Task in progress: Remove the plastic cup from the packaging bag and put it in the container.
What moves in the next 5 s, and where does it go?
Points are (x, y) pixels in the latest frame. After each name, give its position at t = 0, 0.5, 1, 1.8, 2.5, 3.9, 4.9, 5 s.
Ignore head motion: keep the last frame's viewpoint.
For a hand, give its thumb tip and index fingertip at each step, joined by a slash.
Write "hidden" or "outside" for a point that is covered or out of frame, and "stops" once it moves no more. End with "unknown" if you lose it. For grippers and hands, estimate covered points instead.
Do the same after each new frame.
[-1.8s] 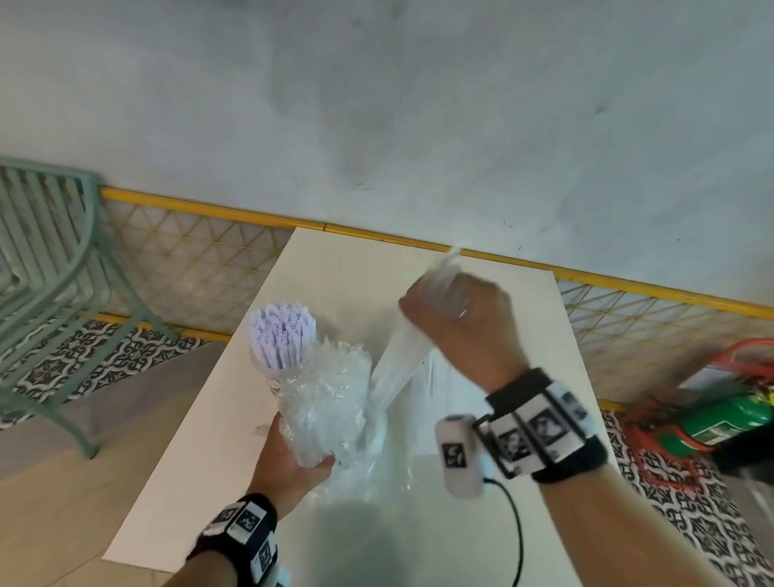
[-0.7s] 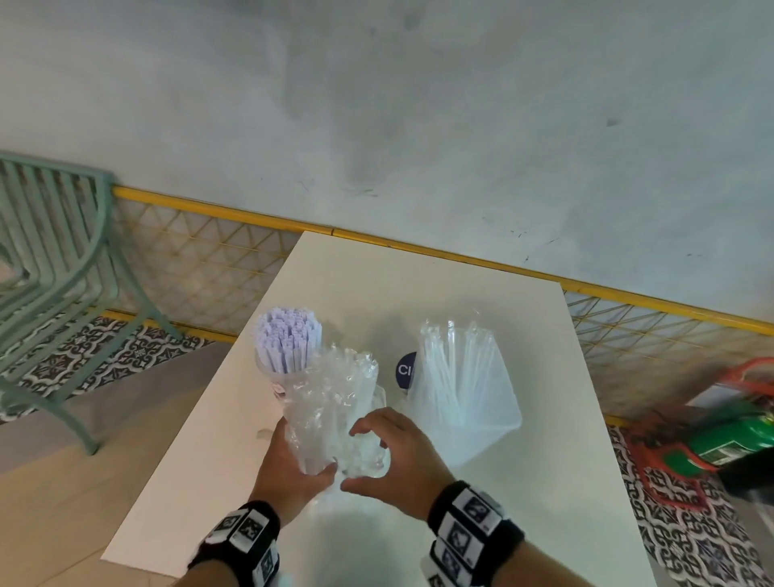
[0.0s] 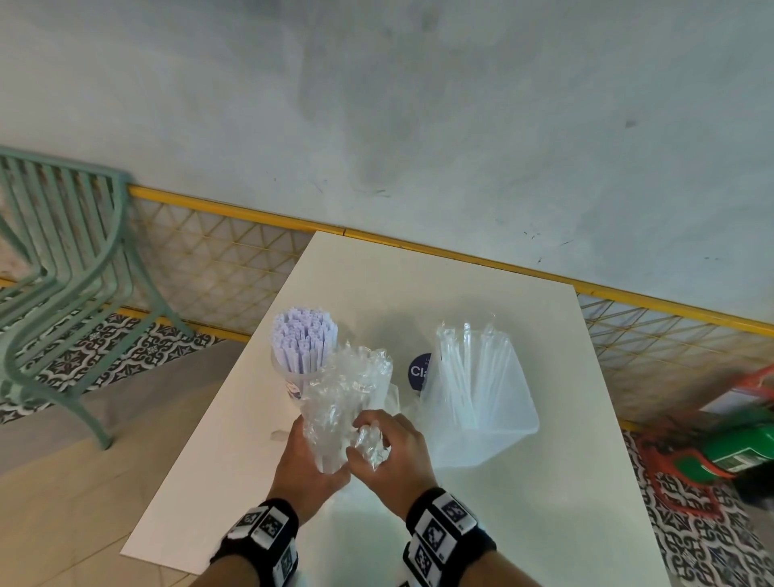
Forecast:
handful of clear wrapped straws: (370, 444) (368, 444) (393, 421) (410, 393) (423, 361) (450, 370) hidden hidden
left hand: (356, 464)/(329, 415) (354, 464)/(332, 420) (349, 462)/(314, 418) (353, 462)/(323, 414) (350, 463)/(327, 426) (347, 457)/(317, 458) (353, 462)/(324, 417) (352, 462)/(319, 425)
right hand: (351, 453)/(352, 430) (346, 446)/(347, 435) (369, 419)/(378, 406) (386, 386)/(405, 380) (396, 348)/(404, 360) (445, 377)/(433, 314) (362, 500)/(364, 416) (350, 507)/(351, 442)

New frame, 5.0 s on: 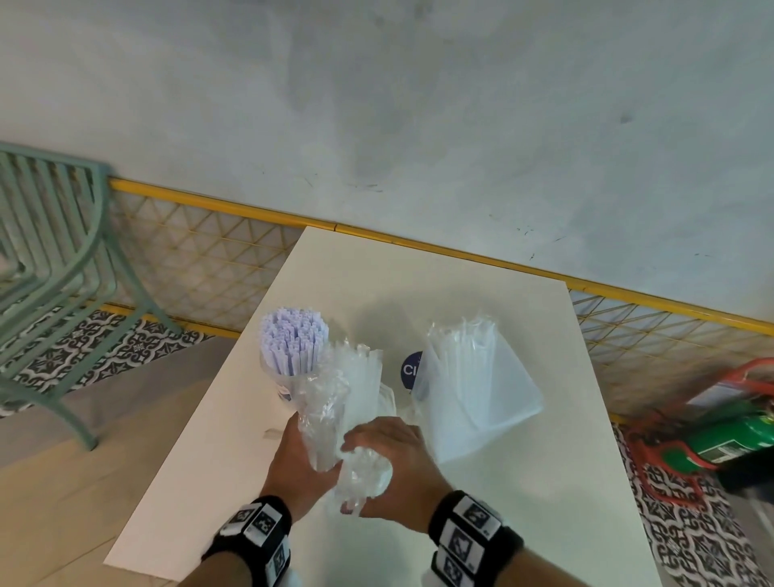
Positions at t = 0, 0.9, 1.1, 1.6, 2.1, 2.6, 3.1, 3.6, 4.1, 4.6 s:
handful of clear wrapped straws: (362, 476) (358, 451) (383, 420) (447, 345) (511, 343) (493, 360) hidden hidden hidden hidden
left hand: (343, 466)/(310, 427) (344, 465)/(323, 426) (345, 465)/(322, 418) (344, 465)/(316, 442) (344, 466)/(315, 439) (343, 464)/(313, 438) (342, 465)/(311, 439) (339, 464)/(307, 451) (340, 464)/(310, 447) (336, 461)/(306, 455)
right hand: (342, 514)/(342, 447) (334, 457)/(336, 439) (357, 422)/(363, 408) (444, 307)/(453, 301) (495, 318)/(508, 305) (498, 391)/(522, 346) (454, 424)/(510, 309) (465, 345)/(474, 280) (445, 389)/(442, 301) (459, 358)/(455, 321)

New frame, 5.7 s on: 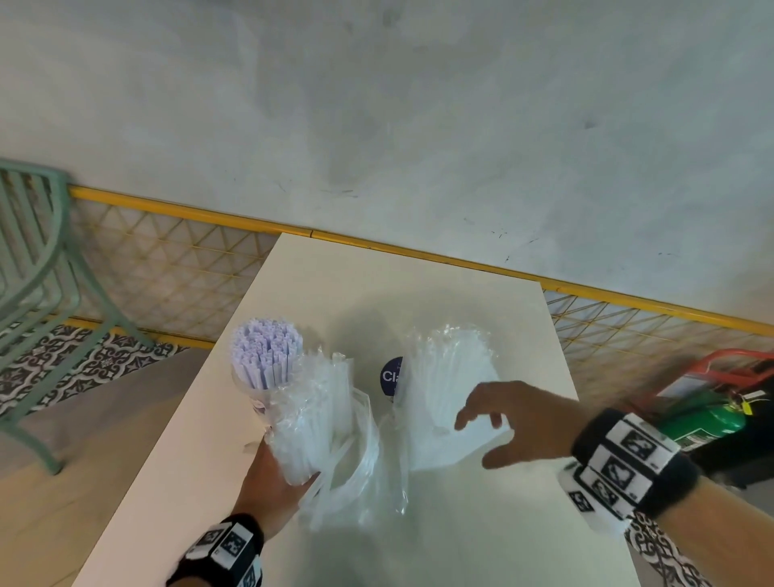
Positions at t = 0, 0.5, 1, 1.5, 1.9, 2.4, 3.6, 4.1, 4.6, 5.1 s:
handful of clear wrapped straws: hidden hidden hidden hidden (358, 405) (351, 439) (365, 388) (362, 371) (497, 304) (455, 372)
left hand: (317, 478)/(295, 456) (319, 480)/(294, 453) (319, 480)/(290, 462) (322, 487)/(302, 438) (318, 480)/(288, 431) (317, 481)/(285, 433) (318, 479)/(288, 428) (317, 478)/(293, 424) (317, 481)/(292, 431) (315, 483)/(293, 439)
right hand: (479, 460)/(461, 431) (432, 409)/(429, 396) (425, 361)/(417, 344) (316, 504)/(309, 488) (341, 407)/(346, 363) (337, 453)/(334, 429) (347, 390)/(368, 367) (339, 360)/(348, 363) (491, 265)/(510, 234) (440, 367)/(470, 302)

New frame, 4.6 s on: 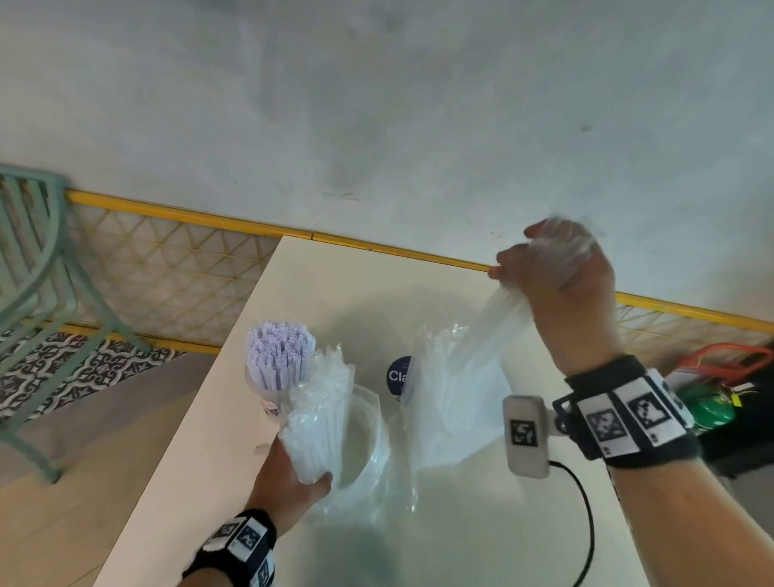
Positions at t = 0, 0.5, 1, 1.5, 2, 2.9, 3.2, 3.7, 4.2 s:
handful of clear wrapped straws: (514, 303) (469, 369) hidden hidden hidden hidden hidden hidden hidden
handful of clear wrapped straws: hidden hidden hidden hidden (363, 400) (365, 385) (375, 366) (350, 370) (358, 371)
left hand: (333, 479)/(305, 431) (332, 481)/(306, 439) (329, 481)/(300, 451) (340, 472)/(308, 447) (331, 480)/(304, 440) (327, 482)/(300, 463) (326, 481)/(302, 456) (328, 483)/(305, 456) (327, 482)/(302, 450)
right hand: (507, 265)/(525, 236) (454, 365)/(481, 301) (433, 374)/(421, 341) (348, 518)/(329, 491) (358, 405)/(352, 371) (341, 390)/(361, 368) (352, 366)/(364, 367) (332, 389)/(340, 361) (335, 363)/(350, 364)

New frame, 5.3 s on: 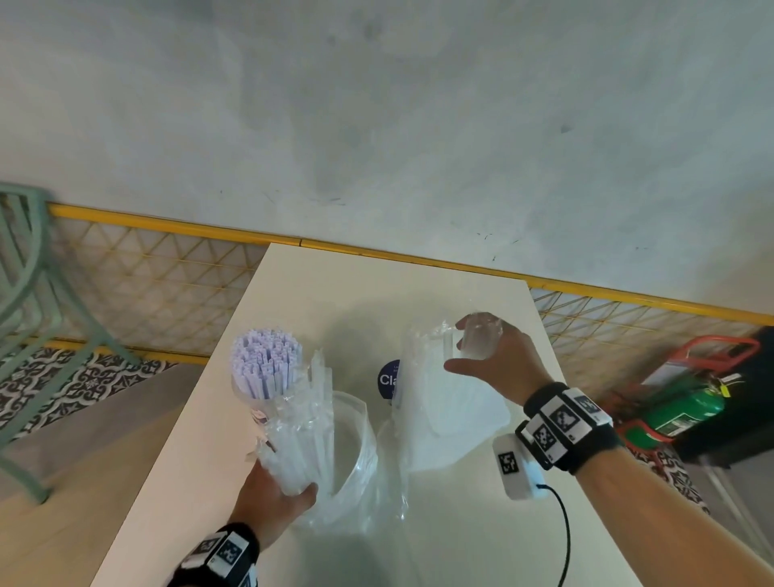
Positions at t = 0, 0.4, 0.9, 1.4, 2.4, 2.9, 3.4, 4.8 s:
large bundle of clear wrapped straws: (298, 436) (296, 436) (296, 436) (296, 435) (295, 441) (300, 446) (299, 446) (290, 454)
handful of clear wrapped straws: (472, 353) (461, 361) (455, 362) hidden hidden hidden hidden hidden
handful of clear wrapped straws: hidden hidden hidden hidden hidden (329, 402) (330, 395) (485, 330)
left hand: (315, 491)/(294, 467) (315, 492)/(295, 463) (316, 494)/(297, 459) (315, 493)/(299, 459) (314, 493)/(301, 479) (315, 493)/(294, 471) (314, 494)/(294, 471) (307, 502)/(294, 497)
right hand: (446, 364)/(460, 331) (440, 379)/(454, 330) (451, 344)/(443, 324) (424, 419)/(423, 353) (342, 405)/(330, 348) (317, 430)/(314, 403) (319, 417)/(318, 401) (471, 313)/(472, 305)

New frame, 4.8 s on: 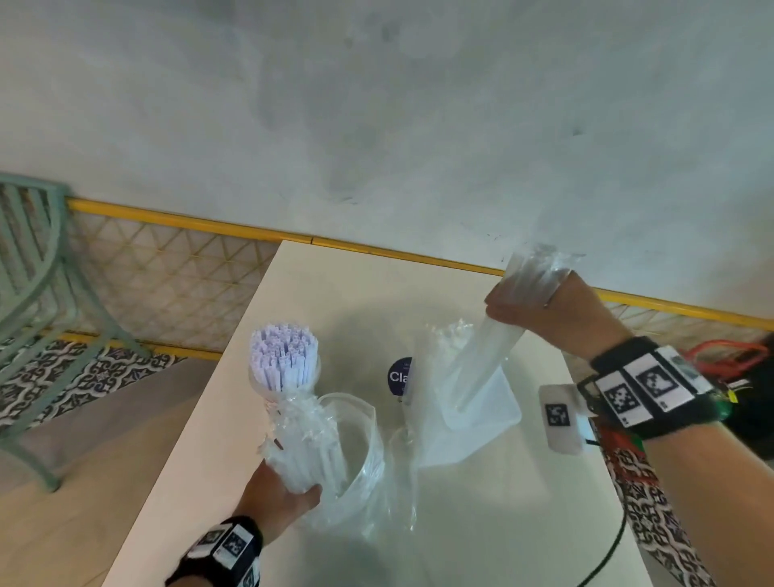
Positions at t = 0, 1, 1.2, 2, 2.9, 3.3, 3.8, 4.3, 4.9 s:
large bundle of clear wrapped straws: (305, 445) (302, 449) (303, 449) (304, 447) (307, 444) (316, 438) (334, 418) (332, 417) (332, 411)
handful of clear wrapped straws: (502, 327) (462, 365) hidden hidden hidden hidden hidden hidden hidden
left hand: (322, 493)/(309, 487) (319, 493)/(301, 498) (320, 491)/(303, 495) (322, 494)/(307, 483) (323, 491)/(307, 464) (334, 490)/(314, 443) (357, 463)/(342, 410) (351, 450)/(335, 407) (350, 446)/(337, 420)
right hand: (487, 310)/(488, 302) (469, 340)/(468, 314) (432, 386)/(430, 360) (453, 393)/(469, 343) (466, 382)/(470, 340) (341, 469)/(339, 380) (333, 463)/(332, 402) (346, 440)/(348, 416) (348, 429)/(354, 418)

